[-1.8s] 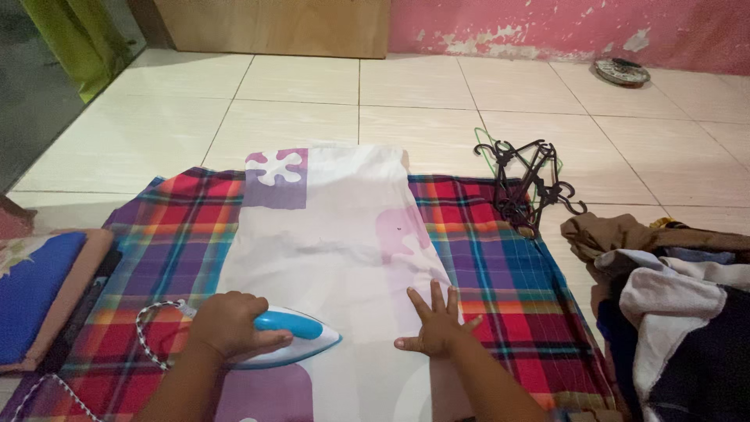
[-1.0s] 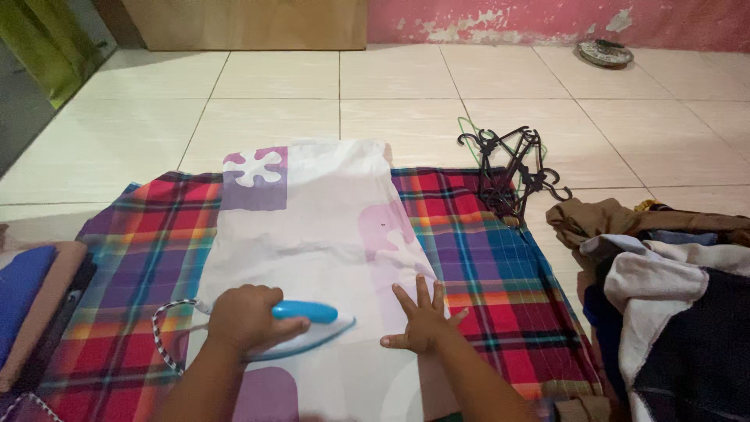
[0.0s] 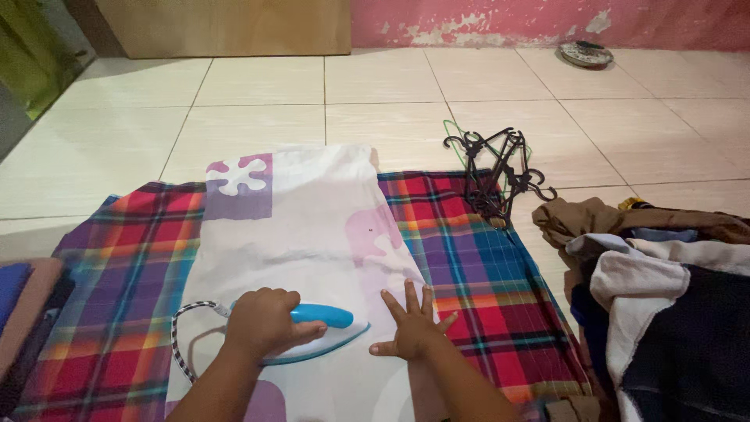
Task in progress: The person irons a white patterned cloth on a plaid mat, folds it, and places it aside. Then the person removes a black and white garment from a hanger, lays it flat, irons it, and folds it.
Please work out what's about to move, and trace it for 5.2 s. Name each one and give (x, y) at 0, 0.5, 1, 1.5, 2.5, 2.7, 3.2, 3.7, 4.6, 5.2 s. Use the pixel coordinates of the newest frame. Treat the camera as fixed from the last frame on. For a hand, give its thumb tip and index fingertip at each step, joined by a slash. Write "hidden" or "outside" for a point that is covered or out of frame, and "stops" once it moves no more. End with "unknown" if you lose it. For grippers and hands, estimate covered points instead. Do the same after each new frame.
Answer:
blue and white iron: (302, 331) (306, 292) (319, 307) (328, 297) (340, 280) (356, 299) (358, 268) (364, 275) (317, 280) (283, 336)
left hand: (322, 331)/(288, 318) (331, 276)/(297, 281) (344, 297)/(309, 297) (354, 288)/(323, 285) (362, 270)/(329, 269) (376, 301)/(344, 288) (381, 254)/(352, 259) (392, 264)/(358, 264) (343, 257)/(310, 265) (307, 330)/(270, 325)
right hand: (369, 357)/(385, 295) (370, 358)/(388, 293) (368, 359)/(400, 288) (369, 357)/(402, 288) (415, 316)/(427, 287) unknown

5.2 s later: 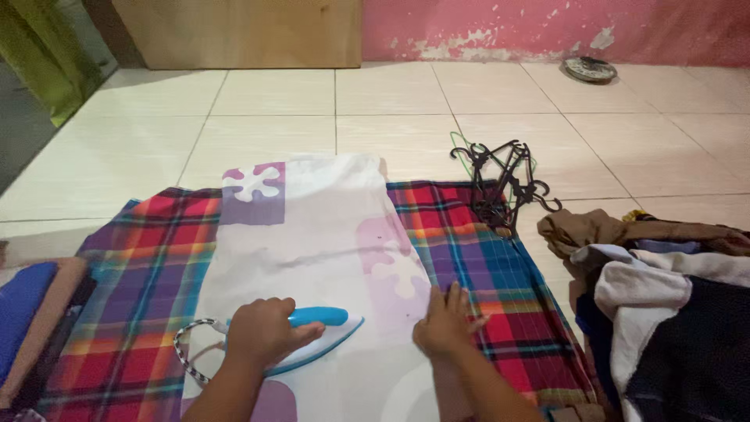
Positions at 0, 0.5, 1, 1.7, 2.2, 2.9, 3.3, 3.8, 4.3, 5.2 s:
blue and white iron: (298, 336) (273, 337) (193, 334) (48, 387) outside outside outside outside stops
white and purple patterned cloth: (319, 284) (319, 284) (319, 284) (319, 284) (319, 284) (319, 284) (319, 284) (319, 284) (324, 302) (321, 289)
left hand: (321, 331)/(286, 326) (312, 323)/(276, 329) (230, 301)/(194, 317) (90, 353)/(50, 382) (65, 348)/(38, 357) outside outside (156, 410)/(161, 395) (185, 411)/(200, 388) (158, 359)/(166, 345)
right hand: (424, 324)/(439, 289) (354, 344)/(365, 312) (354, 345)/(364, 314) (340, 343)/(352, 311) (201, 395)/(209, 352) outside/(150, 397) outside/(194, 397) (384, 368)/(385, 344) (434, 353)/(425, 341) (446, 308)/(438, 307)

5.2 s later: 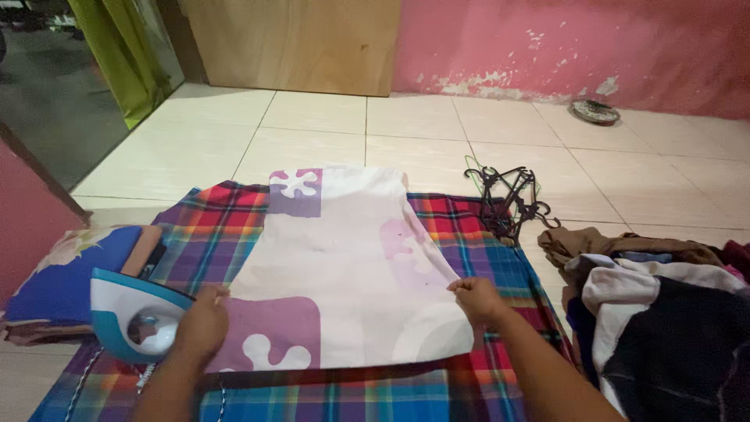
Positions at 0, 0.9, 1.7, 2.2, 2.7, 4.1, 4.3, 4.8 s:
white and purple patterned cloth: (343, 275) (343, 277) (344, 249) (347, 281) (335, 137) (342, 302) (343, 300) (337, 325)
left hand: (218, 306)/(222, 298) (238, 319)/(239, 314) (213, 264)/(206, 264) (217, 220)/(220, 220) (136, 76)/(150, 72) (251, 322)/(240, 327) (237, 318)/(228, 308) (215, 353)/(208, 354)
right hand: (454, 291)/(447, 291) (462, 301)/(461, 294) (468, 250)/(464, 253) (480, 232)/(475, 236) (535, 85)/(530, 88) (437, 299)/(439, 278) (444, 303)/(438, 285) (442, 329)/(451, 318)

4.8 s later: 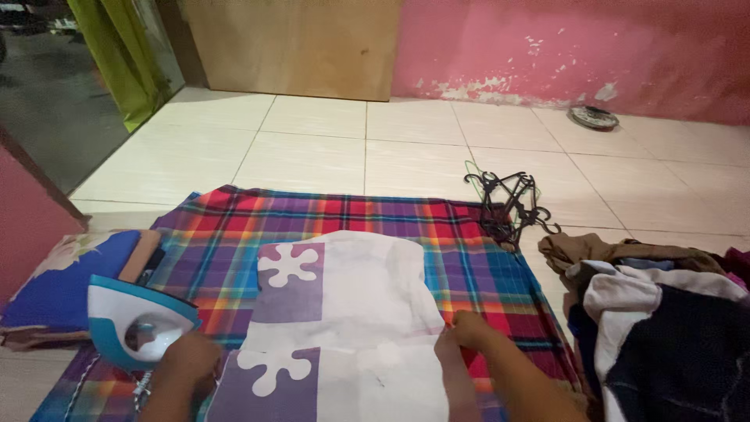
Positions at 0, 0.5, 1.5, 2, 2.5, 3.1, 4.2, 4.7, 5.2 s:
blue and white iron: (138, 324) (147, 312) (322, 301) (337, 267) (356, 253) (364, 249) (398, 244) (406, 247) (408, 242)
white and purple patterned cloth: (337, 333) (344, 332) (364, 314) stops
left hand: (214, 361)/(207, 362) (157, 354)/(142, 351) (313, 329)/(318, 311) (339, 302)/(315, 298) (345, 276)/(316, 281) (351, 276)/(322, 282) (380, 275)/(354, 276) (383, 288)/(358, 280) (381, 283)/(356, 274)
right hand: (445, 337)/(454, 327) (421, 308)/(425, 297) (382, 350)/(385, 315) (403, 345)/(424, 305) (403, 345)/(425, 304) (402, 349)/(429, 304) (403, 352)/(433, 302) stops

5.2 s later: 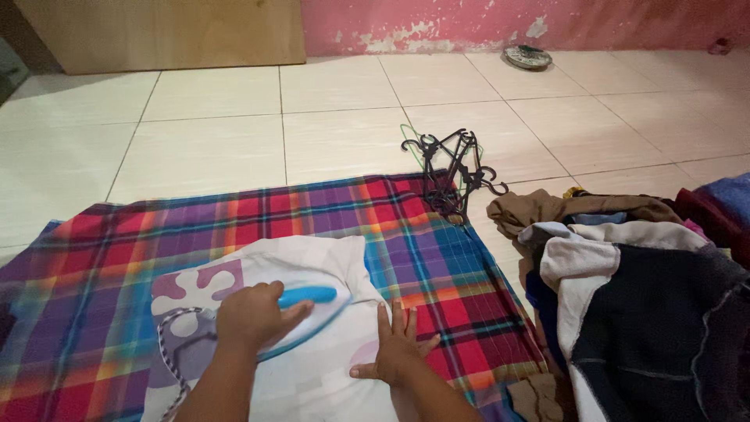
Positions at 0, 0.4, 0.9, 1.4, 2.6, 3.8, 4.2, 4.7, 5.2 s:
blue and white iron: (288, 316) (273, 304) (275, 307) (283, 315) (290, 297) (310, 275) (310, 267) (271, 293) (233, 321)
white and purple patterned cloth: (293, 356) (293, 356) (293, 356) (291, 357) (298, 334) stops
left hand: (310, 309)/(279, 302) (294, 280)/(263, 292) (296, 289)/(264, 298) (306, 303)/(275, 297) (311, 281)/(277, 286) (335, 261)/(305, 261) (336, 244)/(309, 252) (295, 269)/(266, 279) (256, 296)/(222, 307)
right hand: (351, 381)/(385, 307) (352, 381)/(390, 306) (363, 275)/(377, 273) (378, 251)/(382, 236) (384, 308)/(387, 279) (384, 309)/(385, 280) stops

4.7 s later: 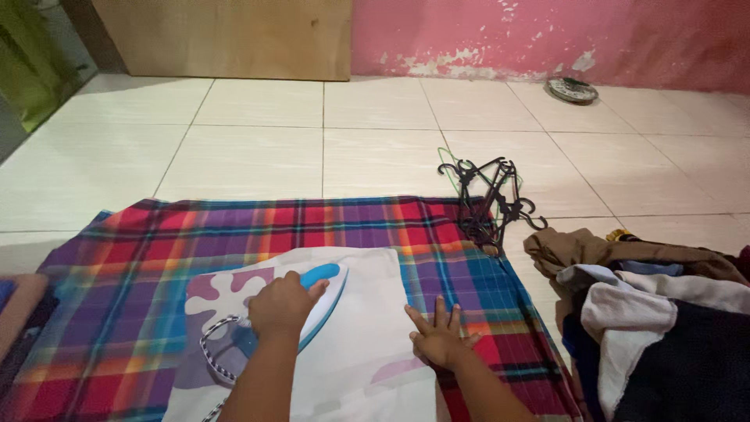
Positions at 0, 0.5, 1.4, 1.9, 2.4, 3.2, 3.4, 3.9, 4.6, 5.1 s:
blue and white iron: (300, 306) (261, 331) (231, 342) (229, 380) (212, 339) (164, 362) (166, 360) (174, 337) (192, 325) (195, 317)
left hand: (325, 284)/(296, 292) (285, 309)/(251, 315) (257, 315)/(220, 327) (247, 383)/(220, 359) (230, 316)/(192, 324) (180, 345)/(143, 353) (184, 341)/(141, 351) (193, 309)/(156, 325) (209, 296)/(176, 314) (215, 291)/(181, 301)
right hand: (411, 335)/(409, 308) (411, 335)/(411, 309) (317, 364)/(322, 332) (317, 366)/(322, 331) (320, 365)/(324, 330) (318, 366)/(324, 332) (318, 366)/(322, 330) (320, 365)/(325, 331) (320, 366)/(325, 332) (324, 310)/(331, 283)

